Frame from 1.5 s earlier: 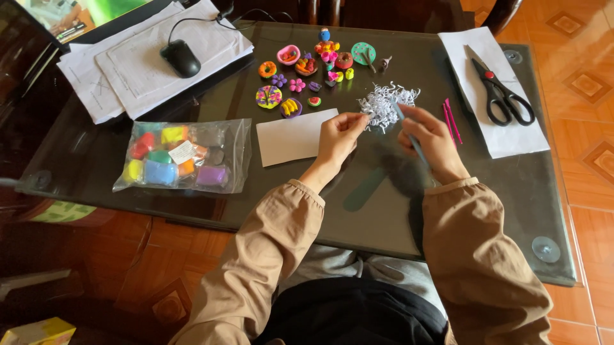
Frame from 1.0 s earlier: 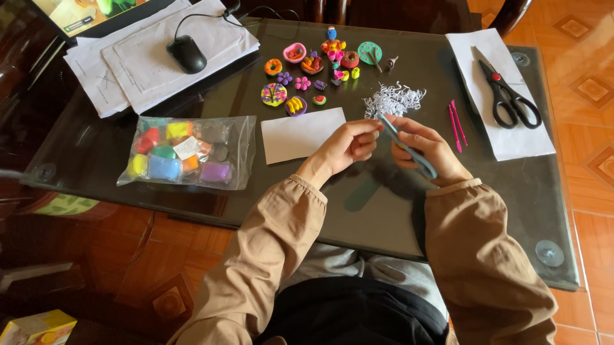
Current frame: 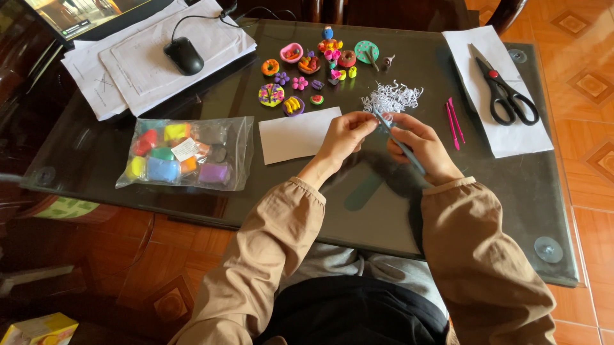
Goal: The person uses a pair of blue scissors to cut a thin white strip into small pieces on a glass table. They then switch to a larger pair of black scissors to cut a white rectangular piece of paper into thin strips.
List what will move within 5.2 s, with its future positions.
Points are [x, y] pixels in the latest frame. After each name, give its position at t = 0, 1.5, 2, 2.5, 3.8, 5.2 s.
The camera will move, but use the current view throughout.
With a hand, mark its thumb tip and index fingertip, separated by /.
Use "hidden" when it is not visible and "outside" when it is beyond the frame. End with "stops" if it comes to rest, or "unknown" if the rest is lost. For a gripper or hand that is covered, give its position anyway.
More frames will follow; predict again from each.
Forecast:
small blue scissors: [400, 144] [444, 106] [401, 143] [416, 144] [425, 122] [414, 146]
left hand: [377, 122]/[376, 120] [374, 118]/[373, 117] [374, 123]/[373, 120] [376, 124]/[375, 122] [365, 115]/[365, 114] [368, 110]/[366, 107]
right hand: [395, 128]/[384, 117] [445, 107]/[443, 89] [394, 131]/[381, 116] [405, 124]/[396, 109] [417, 108]/[406, 95] [399, 134]/[398, 109]

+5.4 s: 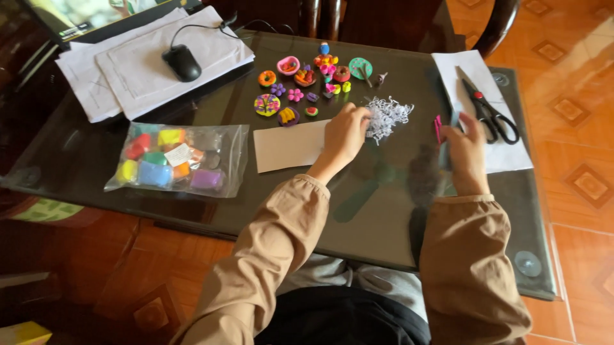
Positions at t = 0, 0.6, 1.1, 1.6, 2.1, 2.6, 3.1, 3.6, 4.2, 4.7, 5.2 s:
small blue scissors: [451, 132] [469, 84] [489, 103] [489, 86] [483, 93] stops
large black scissors: [486, 108] [486, 108] [486, 108] [486, 108] [473, 106] [462, 112] [376, 139] [364, 142] [406, 138] [366, 156] [356, 157]
white rectangular piece of paper: [292, 146] [292, 146] [292, 146] [292, 146] [292, 146] [292, 146] [301, 162] [302, 169] [320, 133] [312, 80] [312, 102]
left hand: [365, 122]/[368, 117] [311, 175]/[310, 166] [292, 162]/[279, 146] [293, 163]/[277, 143] [289, 167]/[276, 157] [300, 169]/[269, 137] [299, 180]/[273, 148] [310, 191]/[293, 171] [363, 169]/[361, 182] [363, 99]/[363, 113] [361, 114]/[358, 115]
right hand: [442, 134]/[458, 114] [476, 91]/[476, 85] [492, 118]/[501, 116] [504, 97]/[499, 91] [482, 125]/[498, 130] [481, 119]/[480, 132] [360, 178]/[374, 174] [349, 183]/[354, 182] [371, 172]/[384, 175] [361, 187]/[349, 193] [362, 190]/[354, 198]

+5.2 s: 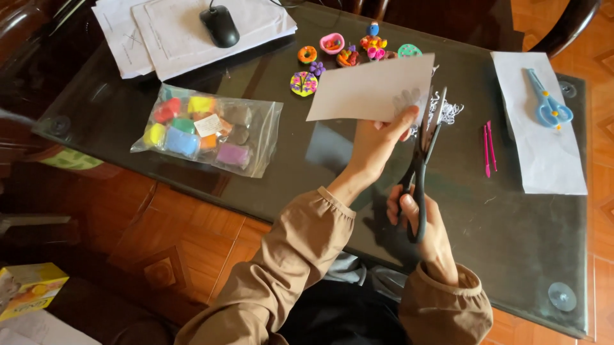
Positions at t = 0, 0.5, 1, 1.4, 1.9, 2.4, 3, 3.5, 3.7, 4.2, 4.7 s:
large black scissors: [420, 163] [483, 143] [485, 119] [466, 147] [411, 179] [411, 177] [413, 176] stops
white rectangular piece of paper: [371, 90] [385, 116] [396, 132] [368, 118] [349, 101] [353, 102] [355, 104] [356, 102] [356, 102] [359, 103] [366, 102]
left hand: [414, 109]/[409, 109] [423, 130]/[423, 132] [436, 152]/[423, 175] [419, 130]/[406, 170] [396, 118]/[397, 137] [399, 128]/[401, 141] [406, 125]/[404, 138] [402, 129]/[404, 132] [403, 131]/[403, 131] [405, 132]/[403, 127] [395, 108]/[397, 132]
right hand: [401, 192]/[388, 198] [454, 161]/[427, 169] [443, 156]/[455, 189] [441, 174]/[429, 186] [401, 213]/[383, 209] [402, 211]/[384, 208] [407, 208]/[389, 210] [408, 205]/[391, 214] [407, 206]/[391, 216] [405, 206]/[393, 220] [406, 203]/[395, 220]

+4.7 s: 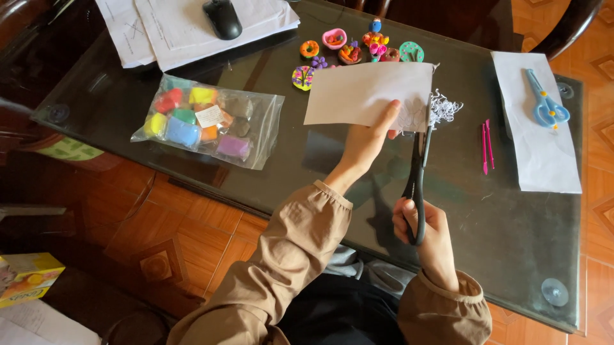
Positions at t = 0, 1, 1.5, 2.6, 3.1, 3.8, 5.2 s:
large black scissors: [418, 171] [386, 144] [398, 193] [393, 185] [393, 185] [405, 181] hidden
white rectangular piece of paper: [369, 96] [326, 68] [303, 68] [308, 70] [316, 74] [325, 81] [357, 89]
pile of white paper shreds: [443, 108] [443, 108] [443, 108] [478, 101] [461, 105] stops
left hand: [398, 103]/[399, 128] [359, 84]/[352, 110] [335, 72]/[332, 103] [343, 78]/[339, 106] [351, 85]/[346, 111] [353, 91]/[357, 106] [382, 99]/[385, 116]
right hand: [406, 197]/[395, 215] [375, 157]/[375, 180] [413, 225]/[425, 225] [422, 100]/[425, 94] [376, 214]/[388, 187] [426, 216]/[426, 181] outside

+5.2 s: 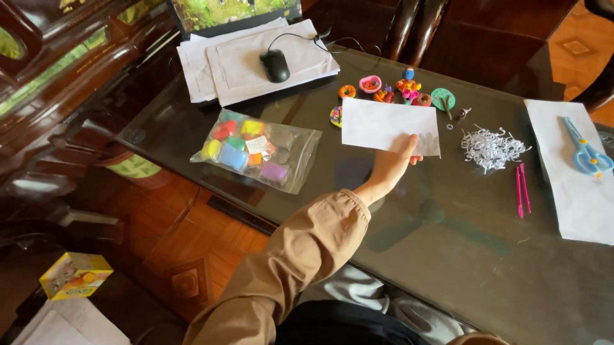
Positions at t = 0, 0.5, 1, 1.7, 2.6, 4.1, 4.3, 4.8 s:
large black scissors: hidden hidden [519, 197] [429, 181] [440, 164] stops
white rectangular piece of paper: [390, 127] [391, 126] [392, 121] [383, 113] [393, 119] [399, 124] [399, 124] [393, 121]
left hand: [414, 137]/[416, 153] [414, 137]/[417, 152] [418, 132]/[408, 159] [407, 128]/[407, 145] [419, 135]/[413, 153] [425, 140]/[415, 162] [426, 140]/[415, 162] [419, 136]/[409, 157]

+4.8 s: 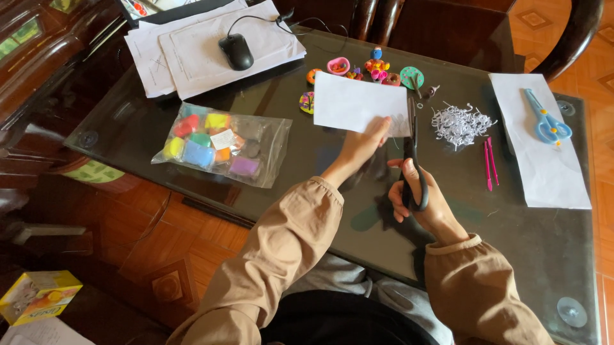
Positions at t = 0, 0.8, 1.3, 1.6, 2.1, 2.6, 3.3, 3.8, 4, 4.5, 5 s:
large black scissors: [412, 151] [403, 158] [402, 158] [401, 158] [401, 158] [401, 158] [408, 155] [412, 154] [414, 153] stops
white rectangular piece of paper: [362, 105] [350, 94] [351, 94] [351, 95] [348, 96] [347, 96] [358, 103] [362, 104] [367, 107] stops
left hand: [388, 119]/[380, 141] [382, 109]/[374, 114] [380, 112]/[371, 108] [382, 111]/[375, 112] [380, 110]/[379, 121] [382, 112]/[378, 122] [386, 120]/[384, 136] [387, 123]/[387, 135] [391, 126]/[390, 137] stops
right hand: [407, 160]/[389, 165] [400, 170]/[381, 168] [400, 168]/[382, 168] [400, 168]/[381, 168] [398, 168]/[381, 168] [394, 169]/[381, 170] [400, 164]/[385, 165] [403, 162]/[389, 163] [405, 160]/[390, 161] stops

